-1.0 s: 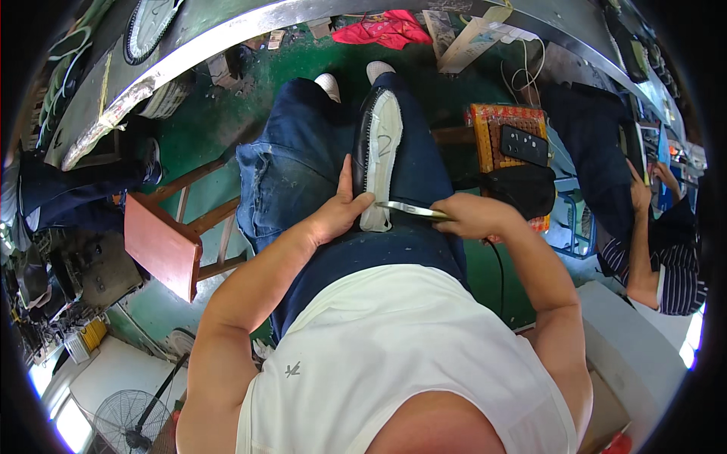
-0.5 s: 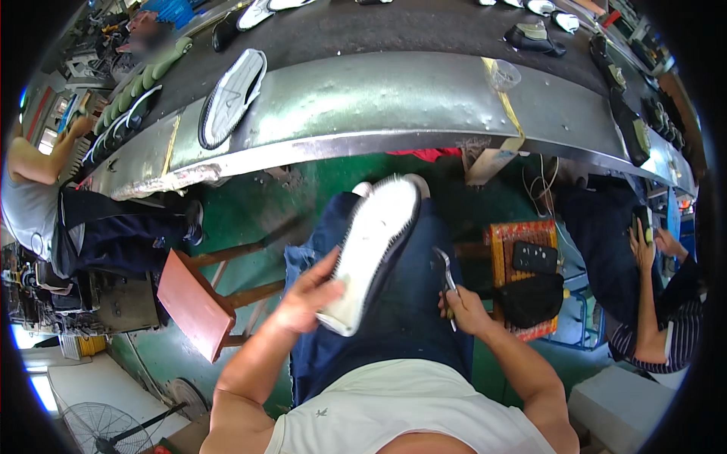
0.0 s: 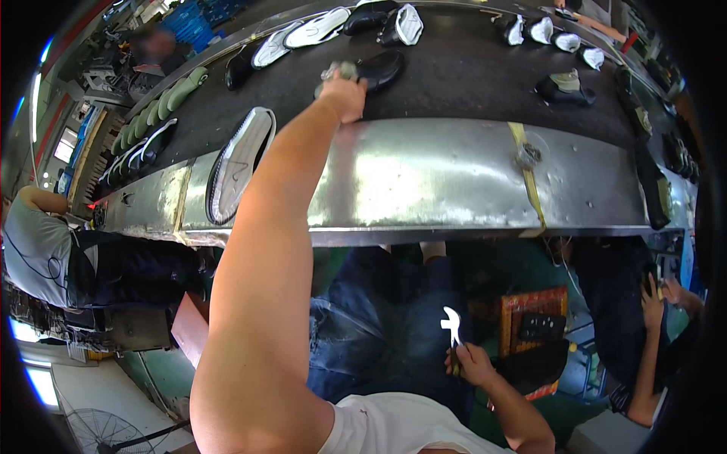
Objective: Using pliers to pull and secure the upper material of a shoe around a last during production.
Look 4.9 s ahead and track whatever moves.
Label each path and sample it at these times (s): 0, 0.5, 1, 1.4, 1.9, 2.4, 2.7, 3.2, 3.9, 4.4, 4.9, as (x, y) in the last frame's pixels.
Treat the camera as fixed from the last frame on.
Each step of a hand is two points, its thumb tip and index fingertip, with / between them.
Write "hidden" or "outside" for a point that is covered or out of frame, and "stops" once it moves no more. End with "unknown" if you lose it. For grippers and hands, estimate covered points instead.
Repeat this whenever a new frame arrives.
black shoe on a last with loose white edges: (237, 163) (247, 173) (391, 346) (394, 352) (411, 358) (400, 350) (402, 349) (398, 350) (394, 348) stops
metal lasting pliers: (454, 337) (453, 337) (443, 354) (423, 350) (417, 308) (433, 346) (426, 343) (433, 350) (422, 348) (418, 338) (419, 342)
left hand: (367, 95)/(369, 75) (256, 117)/(263, 116) (384, 321)/(381, 287) (372, 343)/(395, 288) (397, 344)/(423, 299) (393, 315)/(405, 292) (403, 338)/(409, 288) (395, 318)/(404, 292) (392, 318)/(395, 295) (389, 317)/(393, 296) (385, 313)/(389, 296)
right hand: (459, 349)/(449, 356) (456, 349)/(446, 357) (438, 377)/(440, 370) (427, 376)/(427, 363) (420, 342)/(421, 330) (428, 373)/(424, 364) (440, 363)/(441, 350) (430, 375)/(430, 368) (420, 370)/(416, 365) (415, 358)/(419, 357) (424, 362)/(429, 357)

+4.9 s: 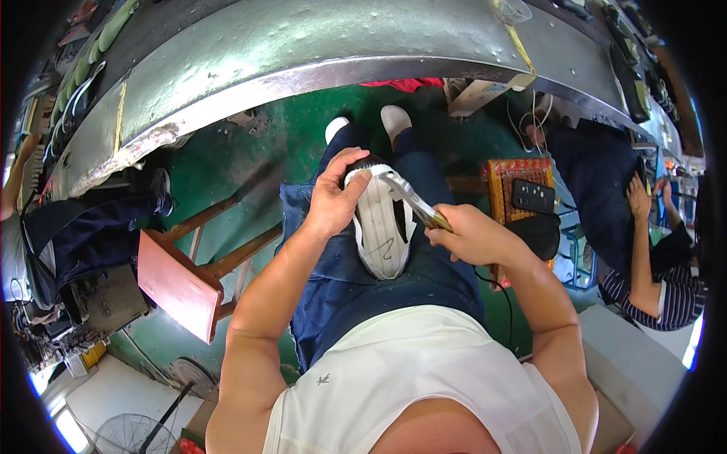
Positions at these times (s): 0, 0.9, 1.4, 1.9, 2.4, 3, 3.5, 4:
black shoe on a last with loose white edges: (382, 218) (402, 213) (403, 215) (399, 208) (396, 210) (398, 203) (393, 211) (401, 214)
metal lasting pliers: (417, 203) (450, 208) (416, 234) (414, 193) (413, 180) (452, 216) (466, 218) (436, 224)
left hand: (368, 177)/(368, 156) (382, 253)/(378, 196) (378, 212)/(387, 201) (379, 208)/(375, 185) (386, 221)/(383, 190) (379, 247)/(364, 191) (417, 154)/(394, 137) (383, 202)/(378, 201)
right hand: (428, 227)/(432, 221) (445, 238)/(453, 235) (438, 251)/(441, 241) (433, 210)/(436, 193) (421, 196)/(433, 197) (455, 224)/(448, 234) (460, 240)/(455, 233) (445, 248)/(446, 245)

